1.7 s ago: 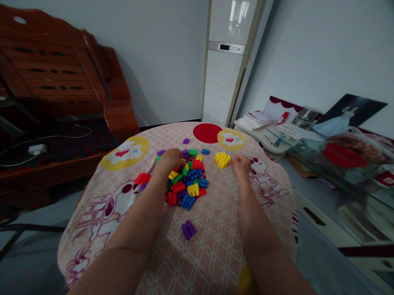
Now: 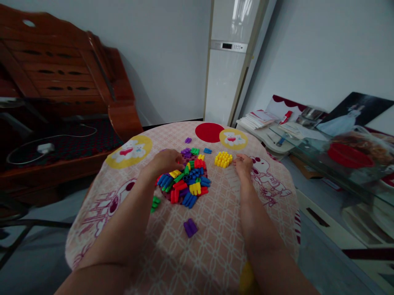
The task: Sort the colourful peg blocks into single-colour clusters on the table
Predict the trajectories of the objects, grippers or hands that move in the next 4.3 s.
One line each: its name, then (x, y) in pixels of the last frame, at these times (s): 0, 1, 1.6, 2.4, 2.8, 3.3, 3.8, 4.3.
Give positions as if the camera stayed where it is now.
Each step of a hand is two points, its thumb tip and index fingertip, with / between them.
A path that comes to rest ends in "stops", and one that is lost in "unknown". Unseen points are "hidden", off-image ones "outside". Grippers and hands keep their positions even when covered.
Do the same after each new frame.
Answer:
yellow peg block: (175, 174) (201, 163) hidden hidden hidden hidden hidden hidden
yellow peg block: (188, 166) (188, 166) (188, 166) (186, 170) (209, 161) hidden hidden hidden
yellow peg block: (201, 157) (201, 157) (201, 157) (201, 157) (201, 157) (201, 157) (204, 156) (208, 154)
left hand: (181, 167)/(180, 164) (201, 160)/(203, 156) (231, 163)/(233, 164) (185, 165)/(186, 165) (206, 159)/(205, 158) (221, 166)/(223, 167) (205, 155)/(204, 153) (207, 157)/(208, 154)

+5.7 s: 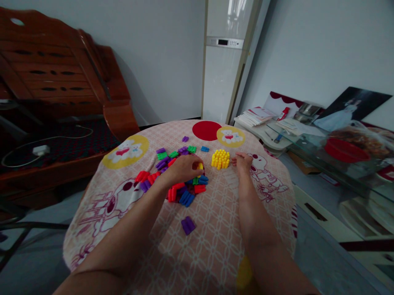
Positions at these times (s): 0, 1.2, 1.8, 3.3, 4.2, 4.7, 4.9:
red peg block: (197, 163) (197, 163) (196, 164) (220, 155) hidden hidden (238, 156)
red peg block: (172, 162) (172, 162) (175, 166) (180, 158) (203, 158) (229, 145) (247, 149)
left hand: (201, 171)/(202, 167) (169, 157)/(170, 155) (175, 162)/(176, 162) (177, 155)/(178, 152) (201, 158)/(202, 153) (200, 155)/(201, 149) (189, 152)/(190, 147)
right hand: (236, 158)/(234, 153) (237, 153)/(235, 150) (193, 166)/(193, 162) (223, 156)/(217, 155) (231, 149)/(228, 144) (233, 147)/(229, 143) (250, 150)/(245, 148)

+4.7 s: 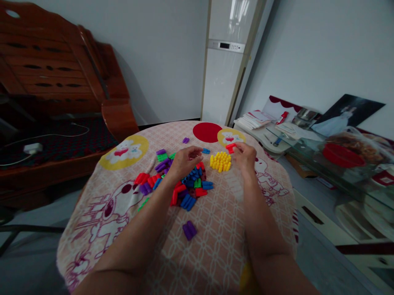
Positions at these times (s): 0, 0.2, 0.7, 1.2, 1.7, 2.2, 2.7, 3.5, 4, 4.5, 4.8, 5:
red peg block: (231, 148) (248, 152) (242, 157) (242, 156) (242, 156) hidden hidden hidden hidden hidden hidden hidden
red peg block: (201, 166) (201, 166) (201, 166) (201, 165) (203, 152) (200, 149) (208, 152) (243, 157) hidden hidden hidden hidden
red peg block: (178, 187) (178, 187) (178, 187) (178, 187) (178, 187) (178, 187) (178, 187) (178, 187) (178, 187) (175, 185) (189, 171) (199, 163)
left hand: (202, 157)/(203, 151) (191, 154)/(191, 149) (192, 159)/(194, 155) (198, 167)/(199, 166) (201, 154)/(198, 153) (200, 152)/(195, 152) (208, 157)/(204, 155) (183, 147)/(182, 146) (168, 156)/(168, 156) (146, 174)/(141, 173) (150, 179)/(148, 176) (151, 171)/(148, 170)
right hand: (234, 150)/(231, 146) (251, 153)/(247, 151) (248, 154)/(245, 154) (213, 155)/(210, 153) (207, 156)/(207, 154) (213, 151)/(215, 151) (208, 151)/(206, 151) (249, 156)/(247, 155) (234, 150)/(231, 147) (178, 188)/(178, 187) (188, 172)/(188, 171) (201, 162)/(200, 160)

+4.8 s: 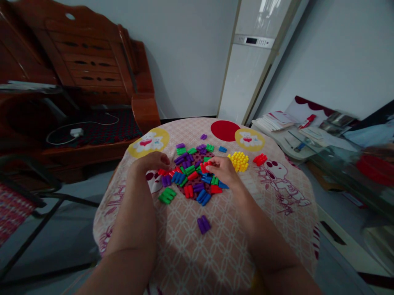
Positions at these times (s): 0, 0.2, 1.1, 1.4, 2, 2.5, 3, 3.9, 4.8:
red peg block: (206, 166) (217, 160) (266, 162) (266, 162) hidden hidden hidden hidden hidden
red peg block: (163, 172) (168, 166) (220, 159) (228, 159) (234, 154) (266, 160) (265, 167) hidden hidden
red peg block: (175, 172) (175, 172) (175, 172) (175, 172) (175, 172) (175, 172) (175, 172) (196, 153) (277, 165)
left hand: (169, 170)/(168, 167) (171, 162)/(168, 161) (213, 155)/(209, 151) (221, 158)/(217, 155) (225, 153)/(219, 154) (205, 146)/(203, 144) (181, 148)/(179, 149) (198, 150)/(195, 149) (212, 150)/(211, 147)
right hand: (206, 167)/(205, 166) (220, 159)/(218, 157) (271, 164)/(267, 156) (272, 162)/(269, 155) (220, 160)/(220, 157) (268, 163)/(266, 163) (268, 161)/(269, 162) (226, 156)/(223, 154) (284, 163)/(281, 161)

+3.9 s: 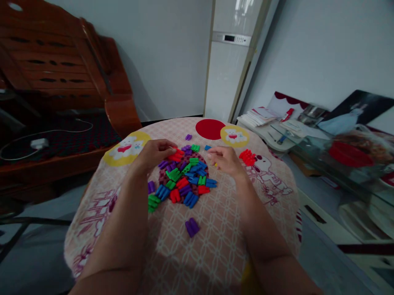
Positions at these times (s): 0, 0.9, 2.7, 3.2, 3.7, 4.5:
red peg block: (177, 156) (261, 159) hidden hidden hidden hidden
red peg block: (182, 184) (182, 184) (238, 152) (243, 154) hidden hidden
red peg block: (204, 190) (204, 190) (204, 190) (204, 190) (199, 190) (245, 155)
left hand: (180, 152)/(178, 151) (195, 150)/(194, 148) (181, 152)/(180, 152) unknown
right hand: (210, 155)/(207, 154) (267, 157)/(264, 155) (238, 151)/(236, 152) (243, 157)/(244, 157) (203, 186)/(201, 185) (246, 160)/(244, 158)

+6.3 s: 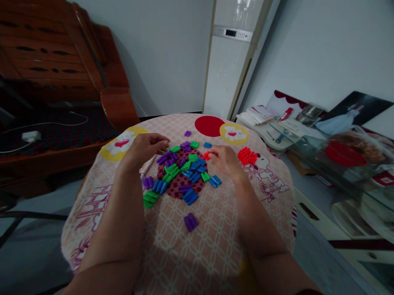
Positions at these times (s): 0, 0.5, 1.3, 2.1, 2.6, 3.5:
blue peg block: (198, 165) (198, 165) hidden (253, 151) (226, 174) (267, 169)
left hand: (171, 144)/(169, 143) (172, 144)/(170, 144) (183, 151)/(185, 150) (177, 150)/(177, 150) (173, 149)/(175, 149) (218, 184)/(220, 178)

